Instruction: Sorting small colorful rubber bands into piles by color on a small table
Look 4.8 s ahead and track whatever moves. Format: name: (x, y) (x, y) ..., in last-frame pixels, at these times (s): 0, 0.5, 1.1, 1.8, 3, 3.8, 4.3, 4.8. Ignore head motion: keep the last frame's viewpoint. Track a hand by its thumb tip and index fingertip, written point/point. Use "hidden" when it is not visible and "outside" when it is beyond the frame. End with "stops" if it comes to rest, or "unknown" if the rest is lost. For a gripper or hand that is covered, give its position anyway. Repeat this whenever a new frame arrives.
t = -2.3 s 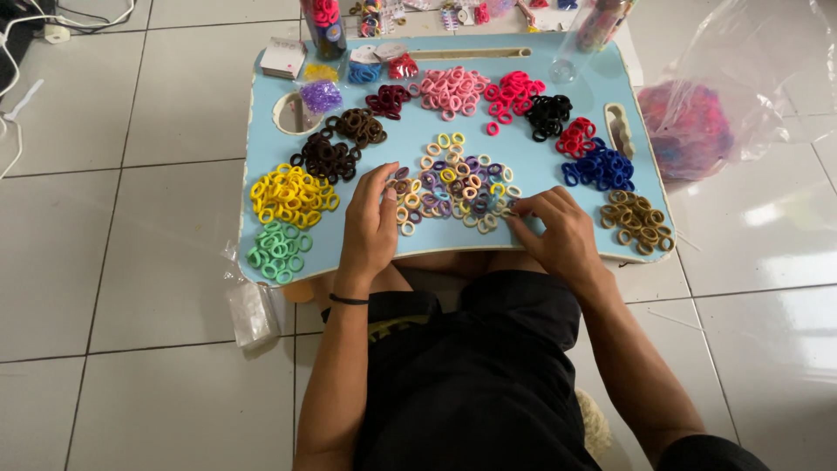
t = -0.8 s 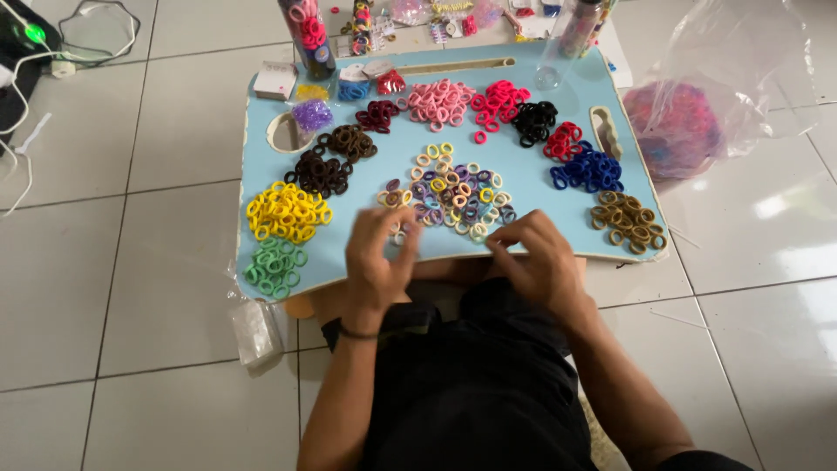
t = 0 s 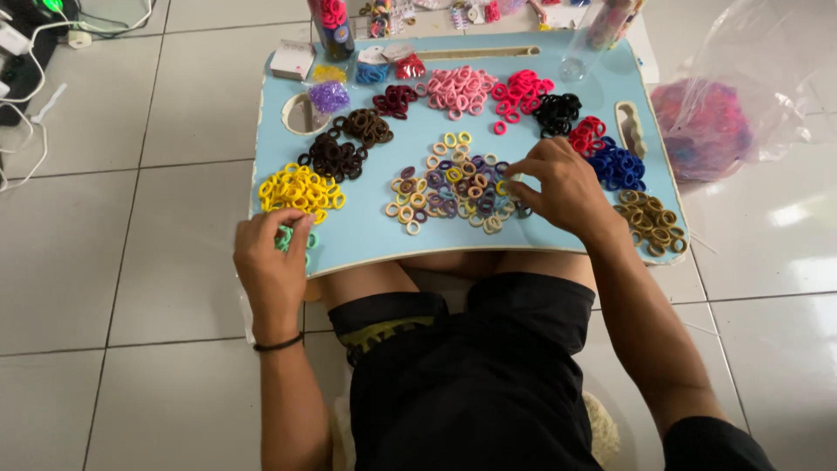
mint green band: (311, 239) hidden hidden (334, 220) stops
yellow band: (502, 188) (490, 168) hidden hidden (303, 170) hidden hidden hidden
yellow band: (454, 174) (454, 174) hidden hidden (284, 184) hidden hidden hidden
left hand: (313, 215)/(303, 215) (345, 202)/(332, 190) (400, 213)/(396, 199) (454, 195)/(453, 185) (306, 172)/(303, 158) (307, 189)/(307, 174) (389, 180)/(387, 175) (417, 179)/(409, 176)
right hand: (510, 182)/(510, 173) (485, 171)/(487, 166) (450, 174)/(462, 167) (469, 165)/(467, 154) (426, 186)/(418, 173) (417, 181)/(420, 171) (456, 162)/(463, 155) (453, 160)/(460, 154)

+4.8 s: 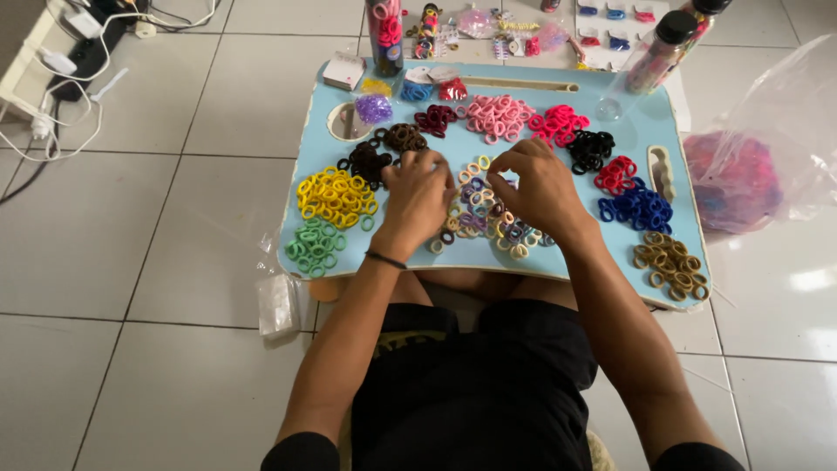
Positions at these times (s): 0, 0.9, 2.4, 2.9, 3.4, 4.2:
bunch of mixed pastel and purple bands: (484, 212) (480, 208) (503, 201) (497, 204) (490, 210) (505, 216)
left hand: (450, 194)/(443, 191) (446, 232)/(444, 196) (458, 193)/(467, 170) (438, 246)/(450, 217) (445, 226)/(445, 192) (457, 194)/(458, 178)
right hand: (488, 181)/(495, 175) (474, 251)/(481, 179) (529, 185)/(518, 167) (485, 185)/(481, 164) (443, 241)/(448, 195) (492, 191)/(489, 183)

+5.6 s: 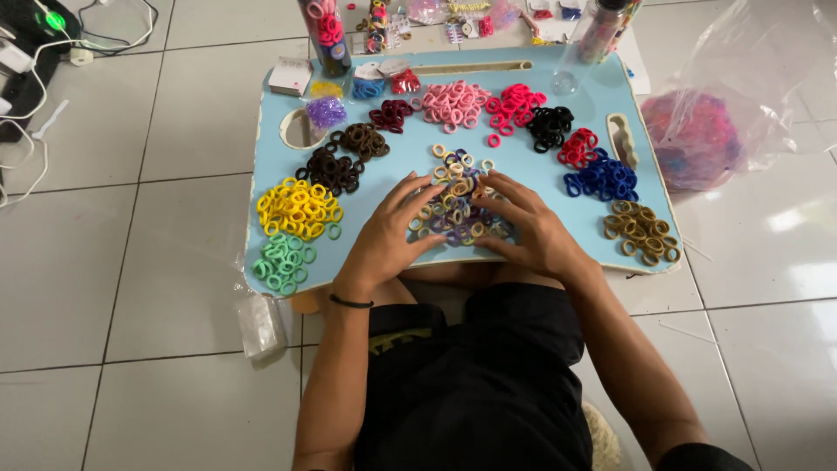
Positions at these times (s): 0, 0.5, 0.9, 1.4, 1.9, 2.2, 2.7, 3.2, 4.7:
left hand: (444, 240)/(443, 186) (425, 236)/(420, 197) (428, 234)/(414, 197) (427, 227)/(419, 207) (436, 217)/(438, 193) (419, 204)/(428, 179) (416, 216)/(420, 187) (439, 296)/(433, 296) (451, 282)/(448, 284)
right hand: (474, 242)/(473, 199) (452, 215)/(452, 141) (439, 255)/(430, 183) (440, 211)/(439, 195) (445, 201)/(449, 183) (464, 181)/(458, 160) (489, 167)/(469, 154) (497, 169)/(476, 162) (481, 170)/(468, 165)

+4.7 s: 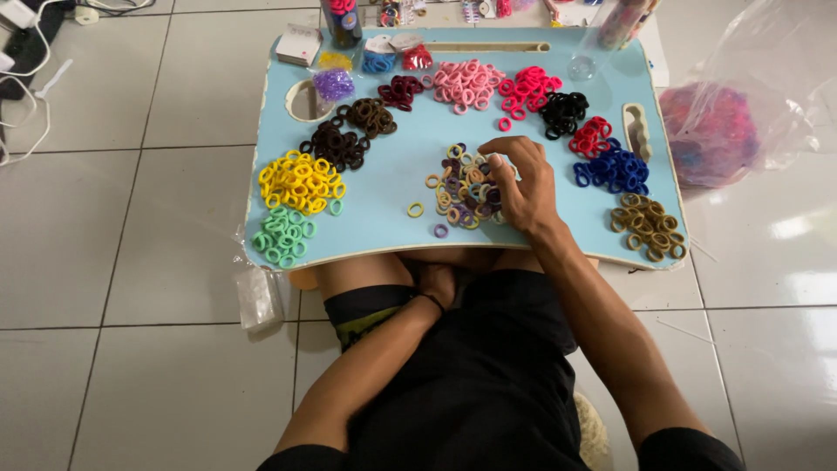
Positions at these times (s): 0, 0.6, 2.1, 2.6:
bunch of mixed pastel and purple bands: (467, 188) (467, 188) (492, 190) (483, 195)
left hand: (452, 270)/(449, 272) (446, 214)/(434, 217) (490, 174)/(467, 146) (448, 171)/(444, 144)
right hand: (493, 156)/(480, 151) (501, 162)/(487, 156) (506, 163)/(477, 149) (603, 38)/(653, 6)

